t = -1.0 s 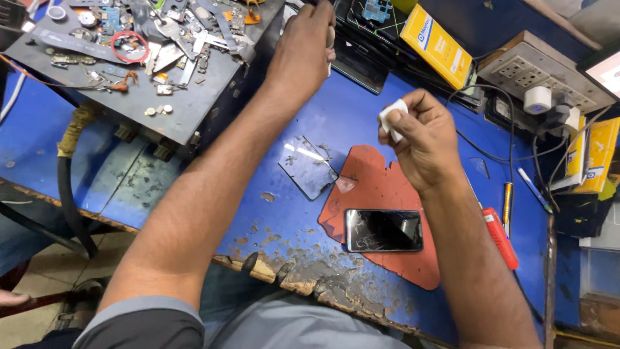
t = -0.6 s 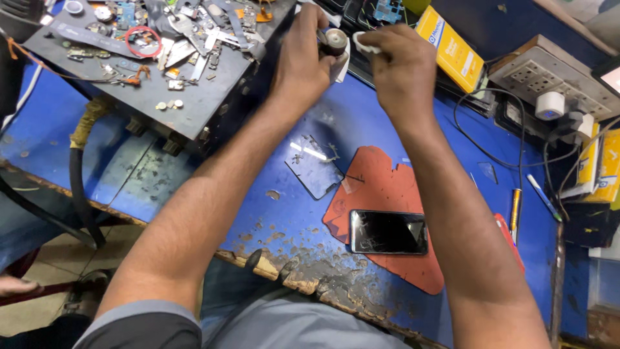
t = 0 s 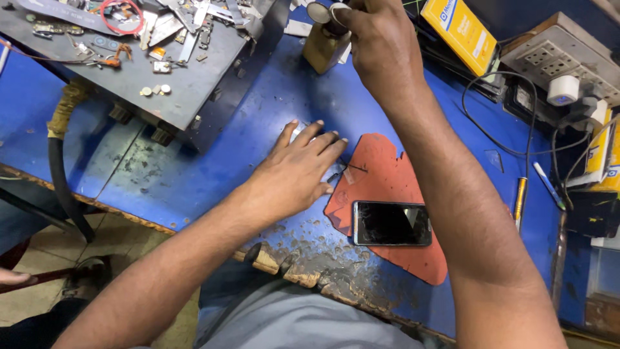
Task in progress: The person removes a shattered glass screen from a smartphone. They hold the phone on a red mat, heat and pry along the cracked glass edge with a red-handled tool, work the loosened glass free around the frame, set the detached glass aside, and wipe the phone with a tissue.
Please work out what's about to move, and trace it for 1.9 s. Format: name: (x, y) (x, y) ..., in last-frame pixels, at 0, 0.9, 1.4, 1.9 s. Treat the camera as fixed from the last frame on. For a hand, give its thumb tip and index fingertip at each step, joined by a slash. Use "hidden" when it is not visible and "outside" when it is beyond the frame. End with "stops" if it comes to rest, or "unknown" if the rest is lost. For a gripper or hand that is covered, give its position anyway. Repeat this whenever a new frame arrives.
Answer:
white folded tissue: (338, 13) (338, 13) (339, 13) (433, 120)
left hand: (327, 189)/(341, 141) (332, 178)/(345, 142) (326, 173)/(338, 140) (321, 174)/(335, 143)
right hand: (351, 27)/(336, 9) (354, 33)/(334, 10) (358, 29)/(340, 8) (445, 134)/(434, 114)

